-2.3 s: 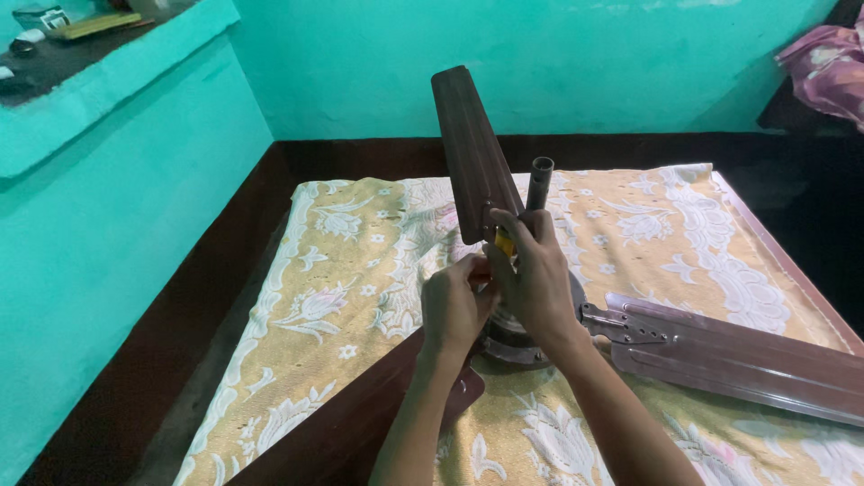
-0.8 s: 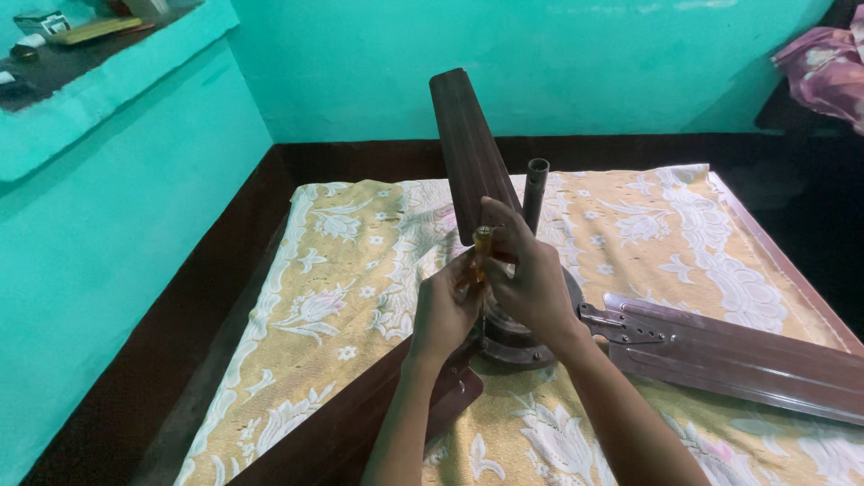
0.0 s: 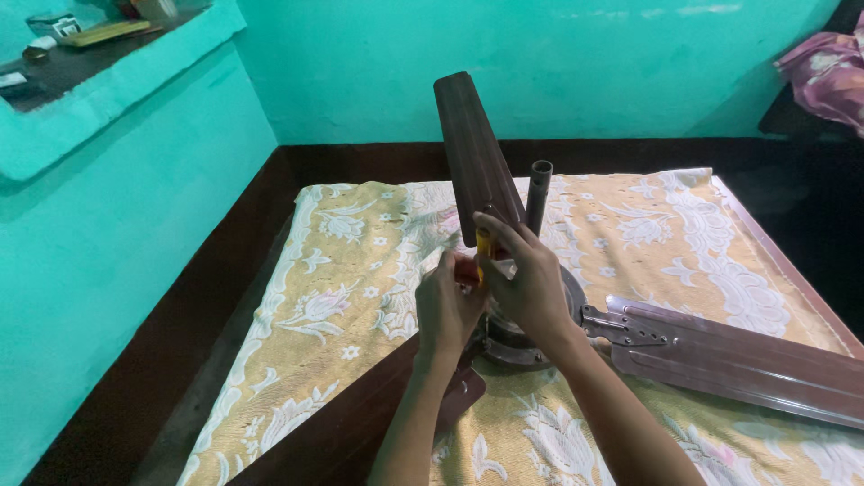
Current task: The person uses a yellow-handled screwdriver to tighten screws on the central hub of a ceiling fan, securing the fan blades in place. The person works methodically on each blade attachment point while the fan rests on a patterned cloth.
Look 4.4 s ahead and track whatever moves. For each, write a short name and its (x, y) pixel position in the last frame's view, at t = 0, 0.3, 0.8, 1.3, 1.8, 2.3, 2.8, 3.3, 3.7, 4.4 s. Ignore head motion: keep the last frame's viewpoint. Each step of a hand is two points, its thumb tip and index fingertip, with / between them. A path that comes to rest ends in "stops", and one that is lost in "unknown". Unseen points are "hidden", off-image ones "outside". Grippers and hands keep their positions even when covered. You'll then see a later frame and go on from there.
right hand: (483, 263)/(481, 212) (479, 261)/(479, 220) (488, 256)/(487, 222) (486, 259)/(486, 224) (489, 260)/(489, 226) (489, 260)/(489, 226) (478, 266)/(476, 229) (475, 263)/(483, 206) (478, 258)/(474, 215) (489, 254)/(484, 213)

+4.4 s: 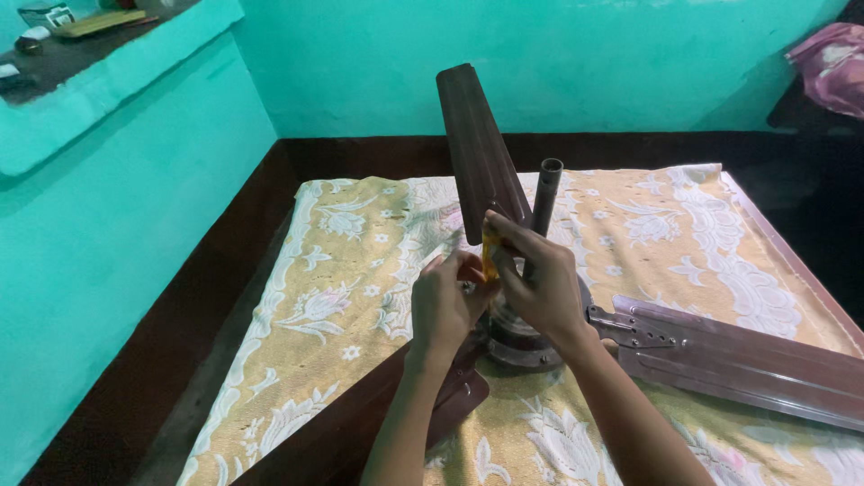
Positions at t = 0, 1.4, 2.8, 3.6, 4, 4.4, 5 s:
yellow-handled screwdriver: (490, 257) (490, 245) (455, 252) (594, 263) (603, 255) (611, 261) (600, 253)
brown fan blade: (740, 363) (740, 363) (740, 363) (740, 363) (740, 363) (804, 367) (729, 370)
left hand: (496, 281)/(483, 265) (493, 282)/(494, 244) (470, 261)/(462, 249) (604, 276)/(594, 253) (610, 268)/(606, 252) (619, 271)/(616, 273) (610, 260)/(609, 258)
right hand: (495, 253)/(491, 211) (490, 254)/(486, 206) (493, 344)/(486, 341) (603, 280)/(600, 275) (600, 282)/(614, 294) (652, 304)/(670, 324) (659, 264)/(668, 279)

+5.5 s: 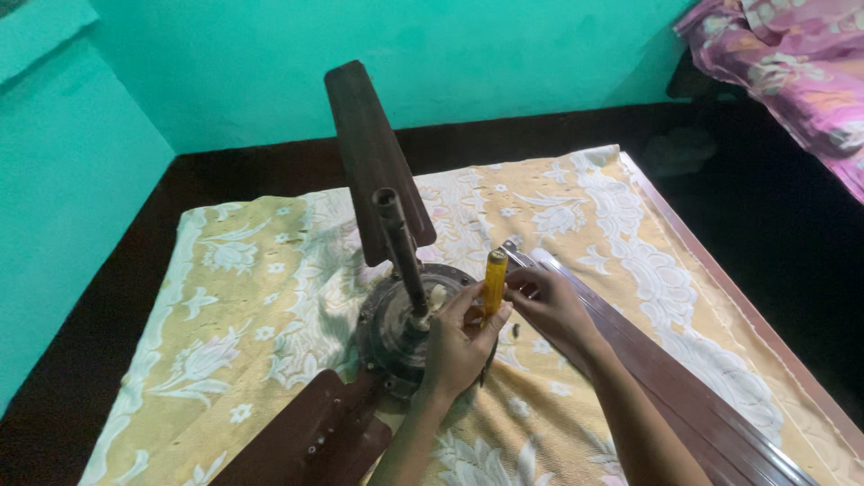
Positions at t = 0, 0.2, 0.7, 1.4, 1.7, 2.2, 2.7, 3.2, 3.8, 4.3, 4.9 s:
yellow-handled screwdriver: (493, 293) (433, 295) (344, 293) (351, 288) (355, 286) (348, 287) (342, 289) (326, 293) (338, 296) (335, 298) (328, 311)
left hand: (503, 308)/(497, 287) (448, 315)/(438, 287) (351, 318)/(339, 283) (358, 307)/(346, 278) (359, 305)/(347, 277) (347, 302)/(329, 276) (348, 304)/(329, 282) (321, 295)/(309, 260) (333, 301)/(327, 263) (333, 310)/(327, 274) (285, 311)/(305, 287)
right hand: (506, 296)/(502, 289) (452, 339)/(441, 325) (363, 351)/(355, 333) (361, 340)/(359, 319) (361, 338)/(358, 318) (366, 344)/(358, 324) (352, 322)/(349, 312) (340, 326)/(336, 318) (343, 329)/(350, 317) (342, 336)/(348, 321) (324, 332)/(313, 262)

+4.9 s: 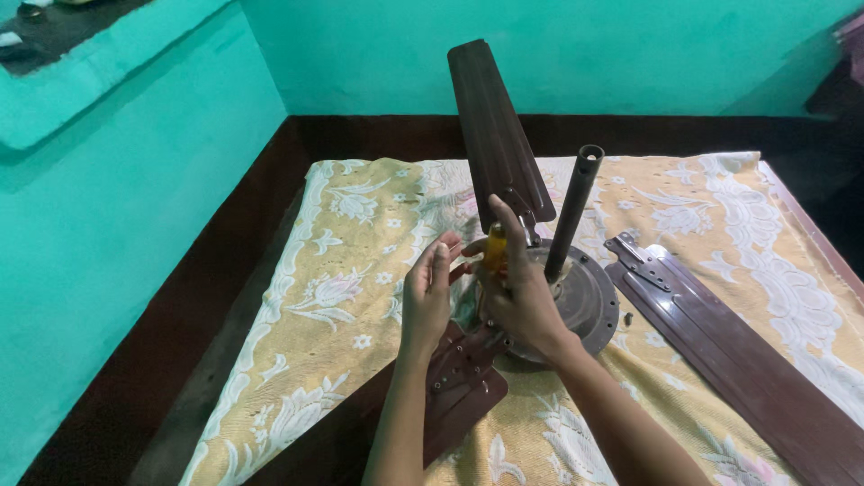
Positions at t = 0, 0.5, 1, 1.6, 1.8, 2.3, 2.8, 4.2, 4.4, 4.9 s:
yellow-handled screwdriver: (495, 254) (507, 256) (506, 253) (502, 251) (500, 251) (498, 252) (497, 252) (504, 272) (503, 274) (501, 260)
left hand: (446, 251)/(455, 236) (500, 301)/(493, 292) (498, 298)/(494, 290) (497, 299)/(492, 290) (498, 299)/(490, 291) (497, 299)/(491, 292) (498, 298)/(491, 291) (468, 277)/(468, 283) (485, 297)/(472, 276) (477, 293)/(466, 319)
right hand: (482, 274)/(496, 206) (492, 266)/(501, 215) (493, 266)/(500, 214) (487, 264)/(495, 216) (484, 266)/(492, 218) (481, 268)/(487, 218) (481, 269)/(487, 220) (517, 221)/(514, 222) (528, 211)/(517, 223) (509, 212)/(493, 217)

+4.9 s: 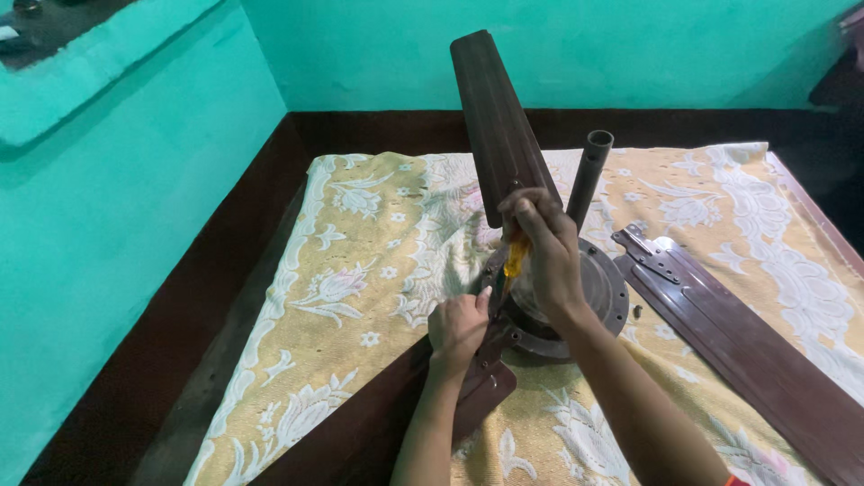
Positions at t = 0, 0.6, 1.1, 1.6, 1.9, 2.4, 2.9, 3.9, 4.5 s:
yellow-handled screwdriver: (516, 257) (507, 277) (519, 285) (523, 278) (530, 279) (529, 282) (529, 285) (550, 273) (561, 280)
left hand: (489, 290)/(477, 316) (493, 294)/(481, 323) (492, 292)/(478, 315) (492, 291)/(477, 318) (495, 291)/(479, 316) (494, 292)/(477, 316) (493, 291)/(478, 314) (499, 316)/(487, 327) (506, 313)/(475, 296)
right hand: (524, 206)/(507, 212) (508, 229)/(494, 231) (536, 230)/(536, 253) (550, 216)/(545, 238) (563, 222)/(558, 244) (565, 221)/(559, 243) (567, 225)/(561, 246) (557, 244)/(567, 215) (571, 245)/(581, 221)

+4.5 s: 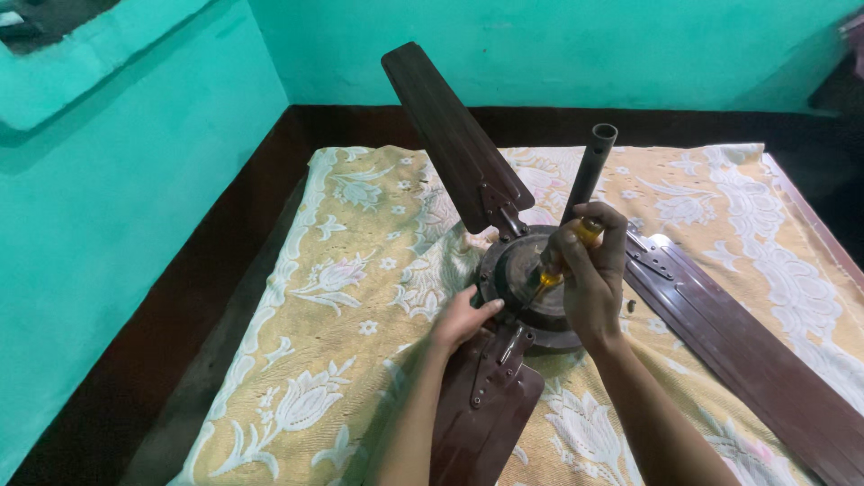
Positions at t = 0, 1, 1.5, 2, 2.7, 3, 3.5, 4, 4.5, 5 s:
yellow-handled screwdriver: (556, 267) (539, 258) (533, 262) (537, 262) (524, 274) (525, 277) (529, 276) (516, 281) (523, 269) (531, 283)
left hand: (501, 303)/(472, 286) (505, 301)/(479, 281) (506, 300)/(483, 283) (508, 300)/(486, 283) (498, 291)/(470, 240) (537, 285)/(533, 275) (543, 287)/(534, 277) (526, 289)/(524, 281) (531, 285)/(527, 274) (538, 286)/(542, 268)
right hand: (567, 235)/(578, 211) (554, 225)/(560, 204) (556, 230)/(547, 213) (575, 219)/(560, 206) (551, 219)/(534, 235) (548, 220)/(543, 239) (542, 222)/(551, 244) (531, 228)/(529, 242) (523, 209)/(516, 221) (552, 231)/(551, 245)

